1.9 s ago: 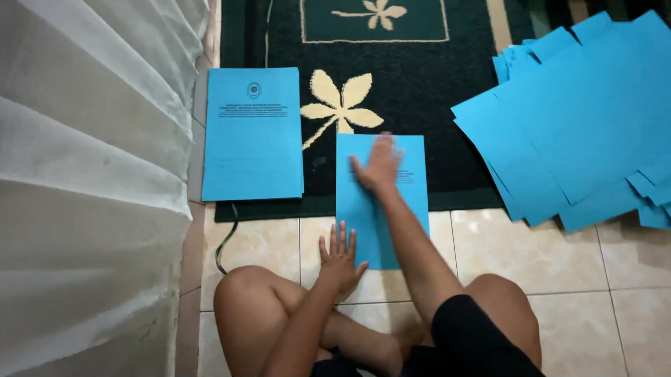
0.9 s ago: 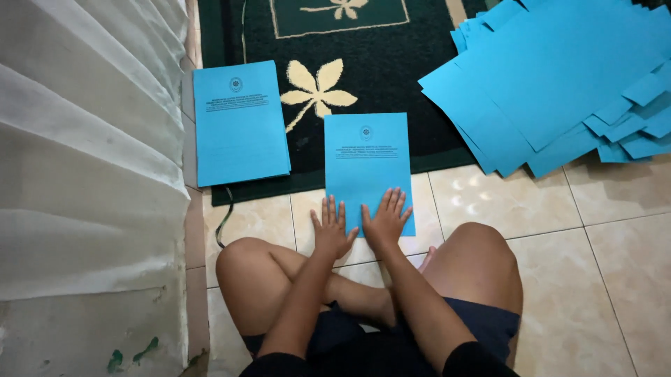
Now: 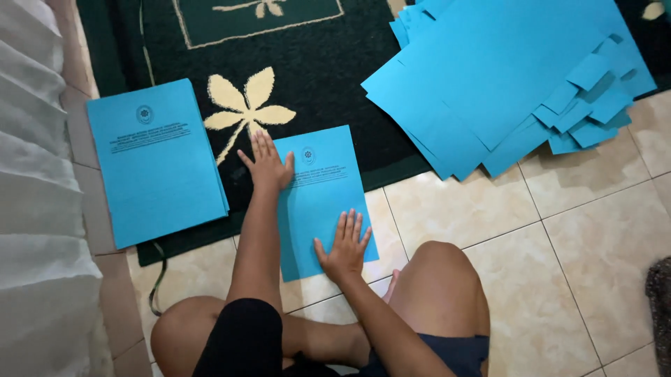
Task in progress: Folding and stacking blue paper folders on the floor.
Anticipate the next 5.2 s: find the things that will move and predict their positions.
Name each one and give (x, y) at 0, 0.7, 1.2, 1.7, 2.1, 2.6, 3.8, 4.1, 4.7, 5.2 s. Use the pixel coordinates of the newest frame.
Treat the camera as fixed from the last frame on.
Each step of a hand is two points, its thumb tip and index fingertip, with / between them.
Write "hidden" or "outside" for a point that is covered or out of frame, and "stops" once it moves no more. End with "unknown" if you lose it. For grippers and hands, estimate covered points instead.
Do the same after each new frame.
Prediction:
blue paper folder: (320, 202) (316, 194) (320, 188) (334, 172) (299, 164) (185, 171) (158, 162) stops
blue paper folder: (488, 73) (488, 73) (488, 73) (488, 73) (488, 73) (488, 73) (488, 73) (488, 73) (419, 131) (351, 157)
left hand: (291, 153)/(266, 135) (314, 241)/(292, 217) (324, 272)/(294, 223) (277, 245)/(280, 210) (291, 227)/(270, 214) (227, 216)/(232, 219) (264, 215)/(238, 203) (297, 229)/(279, 205) (310, 233)/(295, 209) (308, 241)/(281, 208)
right hand: (316, 241)/(343, 215) (315, 235)/(341, 208) (353, 199)/(370, 188) (363, 203)/(376, 192) (350, 212)/(353, 208) (353, 218)/(354, 217) (404, 182)/(414, 170) (421, 171)/(459, 156) (352, 190)/(366, 171) (305, 245)/(301, 225)

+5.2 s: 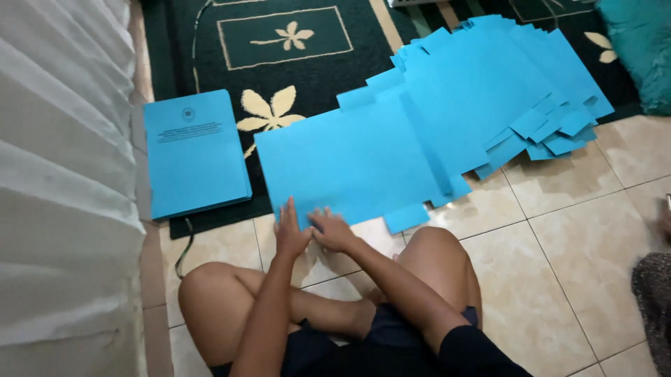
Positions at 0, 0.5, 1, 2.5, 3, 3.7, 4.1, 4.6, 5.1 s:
blue paper folder: (351, 162) (314, 191) (274, 207) (273, 199) (272, 200) (278, 198) (277, 203) (270, 202) (261, 203)
left hand: (313, 229)/(291, 199) (239, 233)/(234, 214) (329, 290)/(328, 235) (296, 237)/(273, 225) (337, 237)/(331, 214) (354, 159)/(344, 143) (344, 189)/(334, 168) (324, 235)/(317, 216) (323, 235)/(316, 214)
right hand: (311, 229)/(308, 215) (343, 209)/(346, 196) (335, 223)/(340, 202) (353, 201)/(367, 189) (334, 229)/(346, 202) (333, 229)/(353, 207) (330, 229)/(350, 206) (328, 227)/(345, 206) (323, 201)/(338, 180)

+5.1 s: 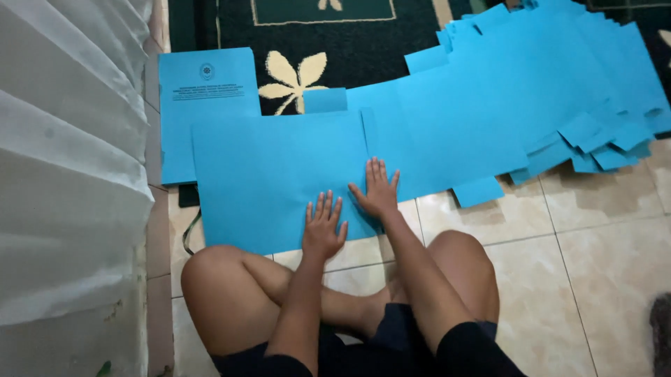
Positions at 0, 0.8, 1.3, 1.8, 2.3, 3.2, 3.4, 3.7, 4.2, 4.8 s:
blue paper folder: (285, 180) (288, 184) (289, 182) (290, 185) (305, 180) (354, 192) (364, 179) (362, 178) (358, 171) (363, 169)
left hand: (346, 223)/(341, 199) (348, 223)/(342, 197) (346, 223)/(341, 198) (348, 227)/(341, 203) (282, 203)/(251, 188) (320, 184)/(303, 191) (375, 224)/(367, 209) (368, 238)/(364, 212) (356, 217)/(340, 193) (355, 218)/(337, 196)
right hand: (350, 185)/(368, 163) (335, 118)/(341, 124) (296, 133)/(307, 112) (318, 176)/(329, 154) (401, 195)/(409, 189) (395, 219)/(396, 211) (402, 214)/(396, 208) (405, 202)/(417, 196) (372, 184)/(393, 165) (292, 145)/(302, 120)

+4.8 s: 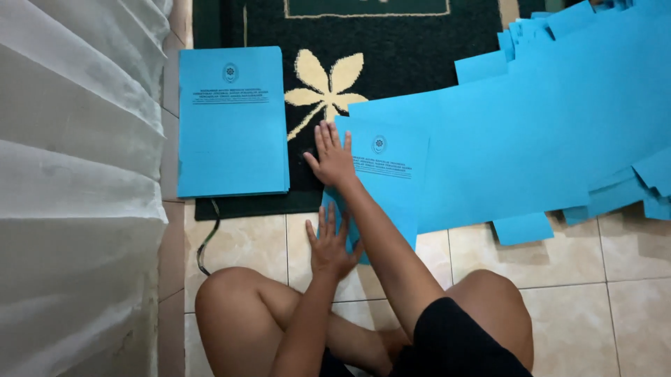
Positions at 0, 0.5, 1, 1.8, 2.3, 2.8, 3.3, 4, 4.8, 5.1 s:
blue paper folder: (377, 188) (377, 210) (374, 234) (383, 215) (378, 217) (378, 231) (379, 215) (317, 183) (211, 166) (224, 169)
left hand: (363, 242)/(347, 215) (363, 246)/(349, 216) (365, 257)/(346, 231) (359, 169)/(331, 143) (361, 184)/(337, 158) (362, 246)/(341, 216) (297, 220)/(304, 208) (310, 223)/(291, 207) (220, 217)/(258, 202) (222, 223)/(273, 205)
right hand: (304, 155)/(317, 127) (389, 209)/(413, 190) (377, 248)/(404, 227) (377, 247)/(406, 225) (376, 247)/(406, 224) (379, 245)/(408, 224) (415, 220)/(424, 212) (397, 227)/(404, 222) (391, 227)/(396, 223) (388, 229)/(394, 224)

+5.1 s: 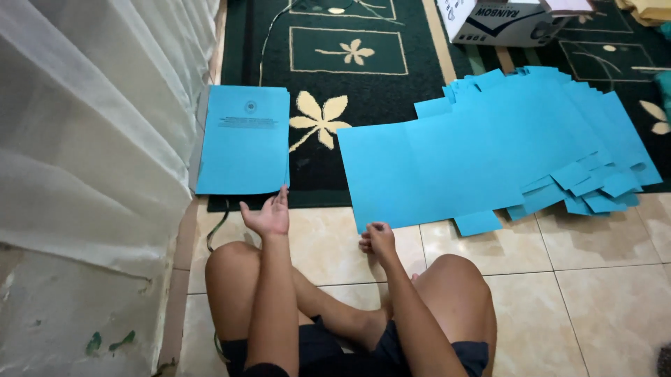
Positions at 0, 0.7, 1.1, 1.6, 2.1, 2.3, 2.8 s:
blue paper folder: (430, 171) (430, 171) (411, 180) (412, 183) (374, 175) (344, 186) (330, 180)
left hand: (236, 201)/(274, 201) (277, 199)/(289, 198) (359, 233)/(326, 213) (356, 226)/(335, 223) (302, 212)/(291, 208) (262, 215)/(254, 205) (251, 223)/(239, 215)
right hand: (368, 224)/(373, 224) (356, 238)/(375, 223) (355, 243)/(366, 227) (354, 251)/(373, 228) (337, 247)/(353, 211) (339, 260)/(352, 217) (355, 243)/(378, 219)

